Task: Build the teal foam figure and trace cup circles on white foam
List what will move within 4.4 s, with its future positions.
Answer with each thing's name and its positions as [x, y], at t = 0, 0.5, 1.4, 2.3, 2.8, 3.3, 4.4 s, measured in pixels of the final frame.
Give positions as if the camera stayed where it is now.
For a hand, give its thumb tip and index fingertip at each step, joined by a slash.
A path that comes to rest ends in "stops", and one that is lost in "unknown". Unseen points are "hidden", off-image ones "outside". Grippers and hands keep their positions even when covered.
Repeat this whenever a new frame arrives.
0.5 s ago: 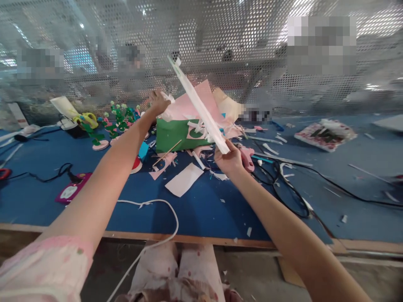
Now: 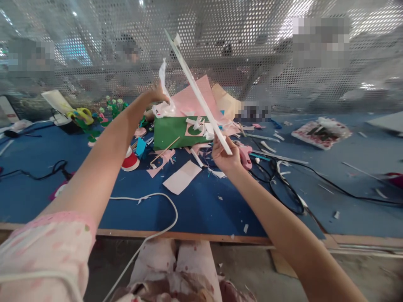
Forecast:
large white foam sheet: [200, 96] [199, 99] [219, 93] [222, 90] [201, 102] [207, 99] [203, 118]
crumpled white backing film: [164, 99] [141, 115] stops
small white rectangular sheet: [182, 177] [191, 172] [193, 124] [180, 121] [180, 121] hidden hidden
left hand: [169, 104]/[160, 83] [197, 189]/[197, 163] [189, 127]/[203, 116] [218, 201]/[223, 180] [194, 171]/[190, 152] [165, 112]/[168, 112] [180, 145]/[183, 145]
right hand: [222, 137]/[217, 129] [222, 138]/[217, 129] [226, 137]/[221, 125] [226, 138]/[225, 126] [222, 135]/[219, 131] [213, 134]/[214, 131] [219, 136]/[217, 132]

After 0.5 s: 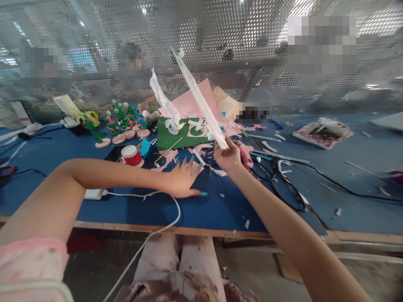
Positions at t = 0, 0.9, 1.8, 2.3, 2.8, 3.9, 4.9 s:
large white foam sheet: [201, 101] [220, 95] [223, 92] [203, 104] [209, 101] [205, 119] [198, 132]
small white rectangular sheet: [194, 169] [196, 124] [184, 121] [184, 121] hidden hidden hidden
left hand: [200, 187]/[200, 163] [192, 127]/[206, 117] [221, 198]/[226, 178] [197, 170]/[193, 152] [169, 114]/[172, 113] [184, 144]/[187, 145] [191, 156]/[196, 159]
right hand: [224, 138]/[219, 130] [228, 137]/[223, 125] [228, 137]/[226, 126] [224, 135]/[221, 131] [215, 134]/[216, 131] [221, 136]/[219, 133] [221, 139]/[222, 135]

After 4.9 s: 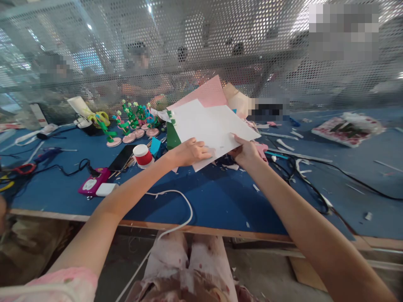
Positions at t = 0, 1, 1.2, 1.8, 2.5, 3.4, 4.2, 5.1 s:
large white foam sheet: [209, 130] [214, 122] [213, 117] [210, 123] [209, 124] [206, 116] [203, 116] [210, 119]
strip of clear tape: hidden hidden [197, 137] hidden hidden [195, 129] [193, 134] [183, 137]
left hand: [202, 155]/[207, 158] [202, 146]/[203, 150] [196, 134]/[193, 140] [205, 153]/[204, 149] [203, 149]/[201, 153] [193, 118]/[193, 128] [185, 112]/[188, 120] [188, 134]/[179, 130]
right hand: [233, 137]/[234, 133] [214, 151]/[209, 148] [210, 155]/[207, 148] [216, 156]/[209, 150] [208, 158]/[205, 153] [209, 157]/[206, 149] [217, 140]/[217, 137] [221, 139]/[222, 135]

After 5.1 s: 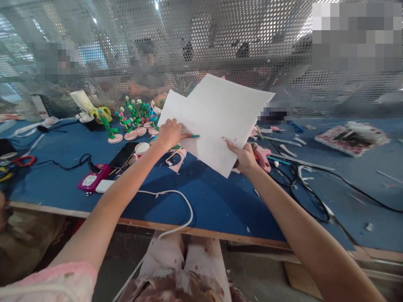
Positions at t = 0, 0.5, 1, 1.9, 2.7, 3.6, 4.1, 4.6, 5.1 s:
large white foam sheet: [215, 120] [214, 113] [210, 126] [291, 104] [279, 88] [274, 77] [216, 103] [190, 153] [187, 186]
red and white paper cup: [142, 151] [142, 151] [142, 151] [142, 151] [142, 151] [142, 151] [142, 151] [145, 155] [155, 126]
strip of clear tape: [186, 137] [170, 109] [192, 106] [134, 127] hidden hidden hidden hidden hidden
left hand: [191, 134]/[183, 129] [154, 91]/[153, 107] [183, 111]/[185, 118] [133, 95]/[131, 100] [197, 99]/[192, 99] [201, 95]/[190, 82] unknown
right hand: [226, 141]/[226, 137] [229, 139]/[229, 136] [225, 142]/[225, 140] [308, 120]/[305, 126] [273, 129]/[279, 125] [260, 137]/[266, 120] [224, 153]/[211, 137] [203, 179]/[183, 166] [206, 233]/[184, 213]

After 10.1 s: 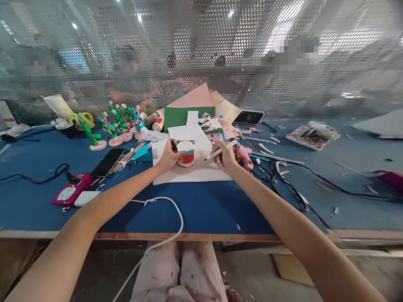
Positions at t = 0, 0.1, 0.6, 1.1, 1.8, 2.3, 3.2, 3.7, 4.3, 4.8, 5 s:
large white foam sheet: [192, 164] [192, 164] [192, 164] [192, 164] [191, 161] [193, 164] [181, 203] [180, 208] stops
red and white paper cup: hidden [185, 156] [186, 159] [186, 162] [185, 160] [177, 145] [180, 149] [186, 150] stops
white marker pen: [215, 154] [216, 154] [214, 155] [223, 147] [215, 150] [230, 149] [233, 192] [229, 135] [205, 153] [198, 157] [195, 160]
black marker cap: hidden [173, 148] [175, 149] [175, 150] [172, 149] [160, 140] [170, 140] [175, 145] stops
right hand: [213, 139]/[216, 152] [208, 143]/[213, 156] [200, 149]/[210, 160] [212, 143]/[214, 144] [201, 154]/[212, 147] [213, 151]/[227, 148] [216, 192]/[223, 189] [231, 122]/[218, 130] [190, 156]/[195, 158] [187, 158]/[192, 160] [183, 162]/[188, 162]

